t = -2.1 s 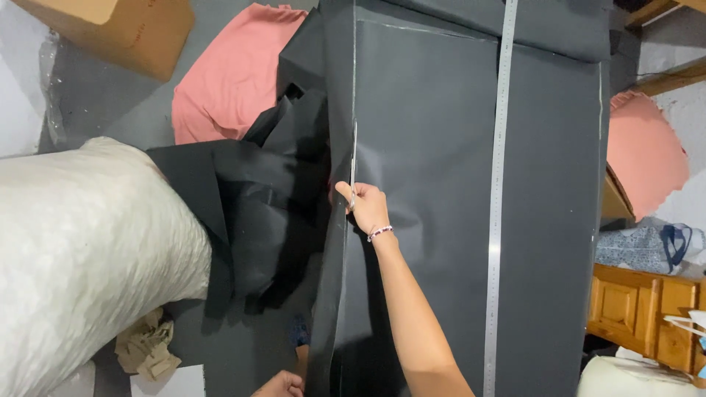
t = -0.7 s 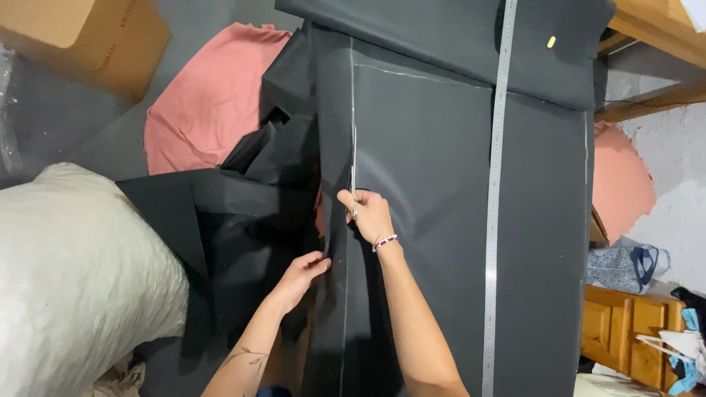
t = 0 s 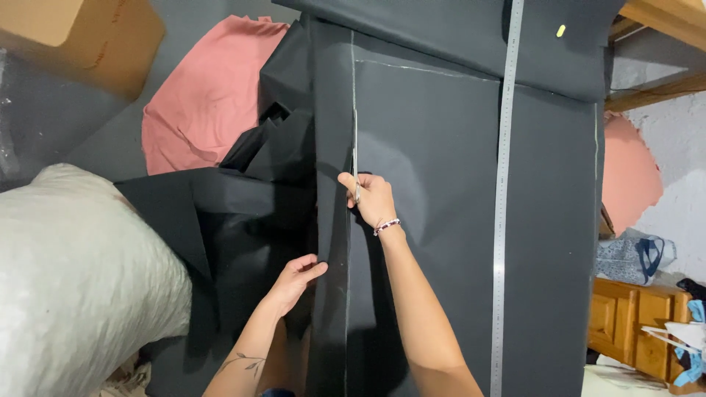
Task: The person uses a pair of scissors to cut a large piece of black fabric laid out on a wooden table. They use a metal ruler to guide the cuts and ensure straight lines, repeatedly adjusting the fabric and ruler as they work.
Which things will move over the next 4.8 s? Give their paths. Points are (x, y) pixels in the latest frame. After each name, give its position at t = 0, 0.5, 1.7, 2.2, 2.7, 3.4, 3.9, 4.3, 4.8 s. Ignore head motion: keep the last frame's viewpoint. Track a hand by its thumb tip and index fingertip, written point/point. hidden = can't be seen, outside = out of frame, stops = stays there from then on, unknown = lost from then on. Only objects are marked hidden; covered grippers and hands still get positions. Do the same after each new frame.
silver metal scissors: (356, 171) (356, 150) (358, 115) (360, 110) (386, 239) (429, 389) (422, 395) stops
large black fabric sheet: (458, 237) (461, 236) (464, 232) (464, 233) (456, 243) (461, 262) (457, 281) (456, 250) (448, 246)
left hand: (333, 264)/(328, 268) (333, 264)/(325, 270) (332, 265)/(328, 268) (330, 265)/(325, 269) (328, 272)/(314, 253) outside/(313, 376) outside outside outside
right hand: (337, 175)/(348, 201) (338, 157)/(347, 183) (342, 118)/(351, 148) (340, 115)/(353, 143) (369, 255)/(372, 285) outside outside outside outside

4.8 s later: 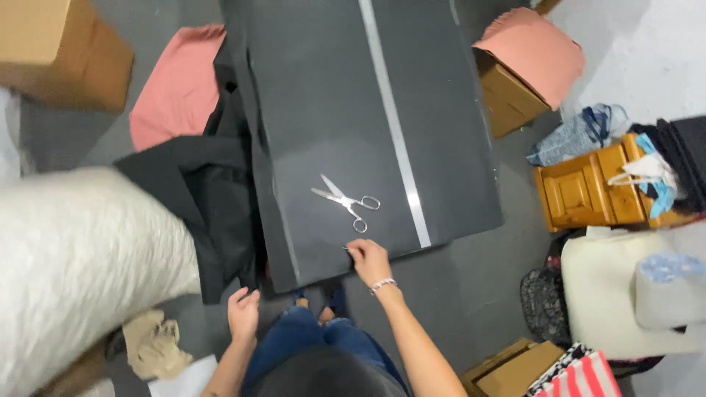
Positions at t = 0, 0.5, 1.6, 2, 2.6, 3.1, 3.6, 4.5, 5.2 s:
silver metal scissors: (345, 202) (344, 199) (343, 205) (343, 205) hidden hidden hidden (343, 200) (499, 176)
small sewing pin: (344, 248) (435, 233) (517, 122) (489, 34) outside outside hidden hidden hidden
left hand: (256, 291)/(247, 290) (377, 216)/(380, 206) (491, 144)/(490, 141) (467, 121)/(452, 126) (463, 49)/(460, 56) outside outside (349, 198)/(342, 209) (496, 173)/(488, 174)
right hand: (353, 249)/(347, 248) (439, 235)/(437, 234) (521, 123)/(519, 124) (493, 35)/(488, 35) outside outside outside (479, 75)/(469, 77) (521, 182)/(516, 179)

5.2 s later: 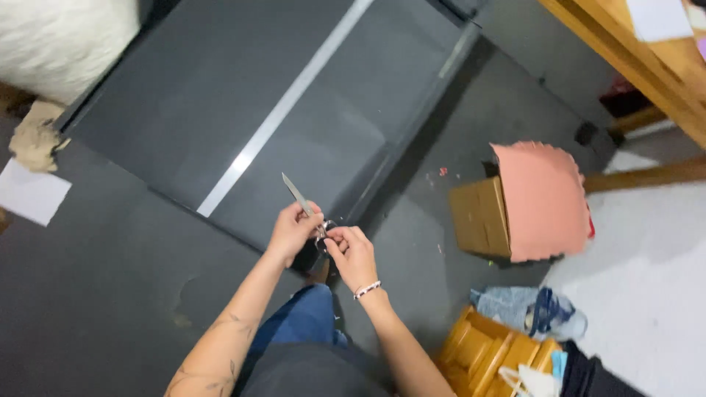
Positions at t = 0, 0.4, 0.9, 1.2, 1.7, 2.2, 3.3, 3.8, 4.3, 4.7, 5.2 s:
silver metal scissors: (310, 214) (343, 284) (320, 269) (279, 226) (252, 289) (242, 290) (247, 281) (257, 269) (259, 266) (266, 259) (275, 254)
large black fabric sheet: (270, 94) (270, 94) (282, 66) (259, 56) (240, 88) (235, 110) (232, 112) (231, 111) (231, 110) (229, 109) (226, 105)
left hand: (322, 215)/(320, 213) (346, 281)/(341, 263) (247, 159)/(235, 127) (216, 138)/(211, 102) (216, 160)/(214, 158) (267, 251)/(259, 257) (267, 253)/(263, 259) (267, 253)/(264, 260) (267, 253)/(265, 261) (267, 254)/(265, 262) (230, 268)/(233, 268)
right hand: (329, 242)/(330, 235) (325, 302)/(340, 316) (300, 274)/(305, 299) (257, 227)/(254, 249) (226, 296)/(228, 305) (215, 297)/(217, 309) (224, 282)/(223, 302) (236, 270)/(234, 291) (237, 267)/(237, 289) (245, 260)/(242, 283) (254, 260)/(251, 278)

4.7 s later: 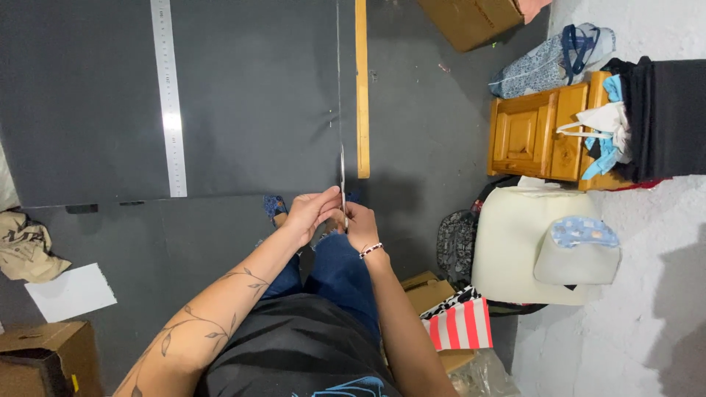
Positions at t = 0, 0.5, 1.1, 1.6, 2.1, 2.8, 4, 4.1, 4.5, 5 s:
silver metal scissors: (343, 192) (341, 183) (339, 179) (339, 174) (341, 180) (343, 180) (339, 162) (339, 161) (340, 150) (340, 135)
large black fabric sheet: (179, 75) (171, 72) (167, 61) (169, 58) (176, 50) (171, 47) (173, 56) stops
left hand: (341, 188)/(341, 195) (326, 223)/(324, 220) (365, 185)/(365, 190) (368, 181)/(361, 178) (289, 140)/(280, 104) (305, 184)/(334, 164) stops
right hand: (325, 207)/(338, 225) (327, 201)/(336, 216) (333, 206)/(337, 217) (332, 200)/(334, 210) (331, 199)/(339, 213) (327, 192)/(333, 213) (320, 177)/(334, 199) (322, 174)/(335, 198) (324, 158)/(336, 182) (324, 141)/(336, 166)

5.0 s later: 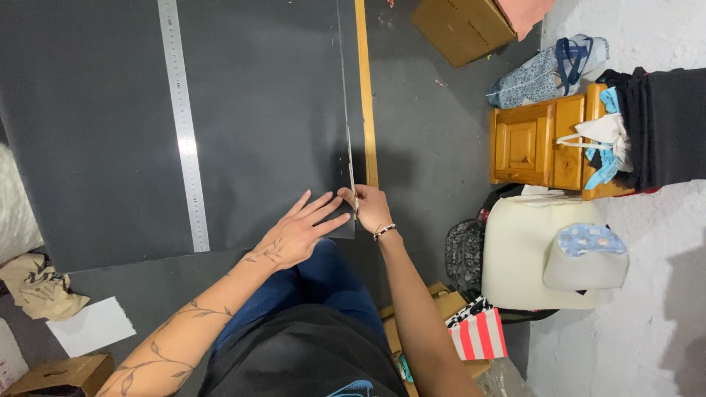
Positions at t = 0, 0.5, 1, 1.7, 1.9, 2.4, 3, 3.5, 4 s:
silver metal scissors: (352, 179) (350, 164) (353, 159) (351, 140) (350, 138) (349, 127) (345, 114) (344, 110) (345, 99)
left hand: (323, 230)/(349, 217) (322, 231)/(349, 217) (321, 237)/(348, 220) (319, 235)/(348, 219) (321, 234)/(350, 217) (323, 231)/(349, 219) (248, 53)/(223, 14) (265, 29)/outside (262, 28)/outside
right hand: (337, 187)/(350, 207) (334, 173)/(348, 195) (336, 169)/(351, 191) (334, 148)/(351, 174) (332, 146)/(349, 172) (332, 134)/(348, 159) (329, 126)/(344, 150) (328, 124)/(344, 146) (325, 113)/(343, 136)

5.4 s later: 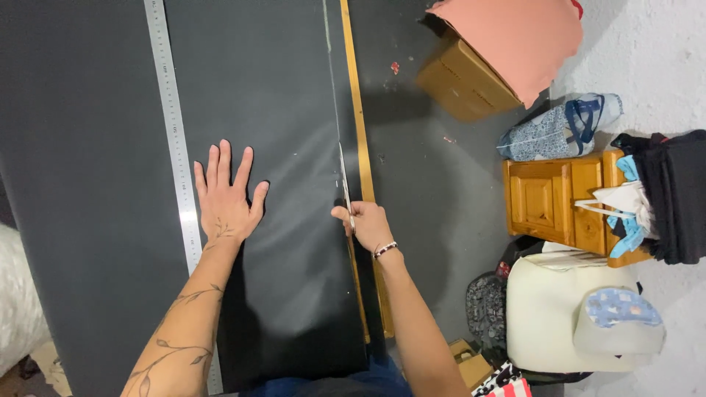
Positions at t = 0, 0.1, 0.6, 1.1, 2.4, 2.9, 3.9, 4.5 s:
silver metal scissors: (346, 193) (346, 190) (345, 185) (345, 177) (343, 149) (340, 134) (338, 112) (334, 102)
left hand: (266, 180)/(251, 149) (266, 180)/(250, 149) (265, 180)/(250, 149) (265, 179)/(250, 148) (264, 179)/(249, 148) (263, 179)/(249, 148) (264, 180)/(250, 147) (300, 202)/(292, 167)
right hand: (329, 208)/(346, 229) (329, 206)/(345, 226) (328, 200)/(342, 219) (327, 194)/(342, 213) (325, 162)/(340, 185) (322, 144)/(336, 170) (321, 118)/(336, 149) (316, 112)/(330, 141)

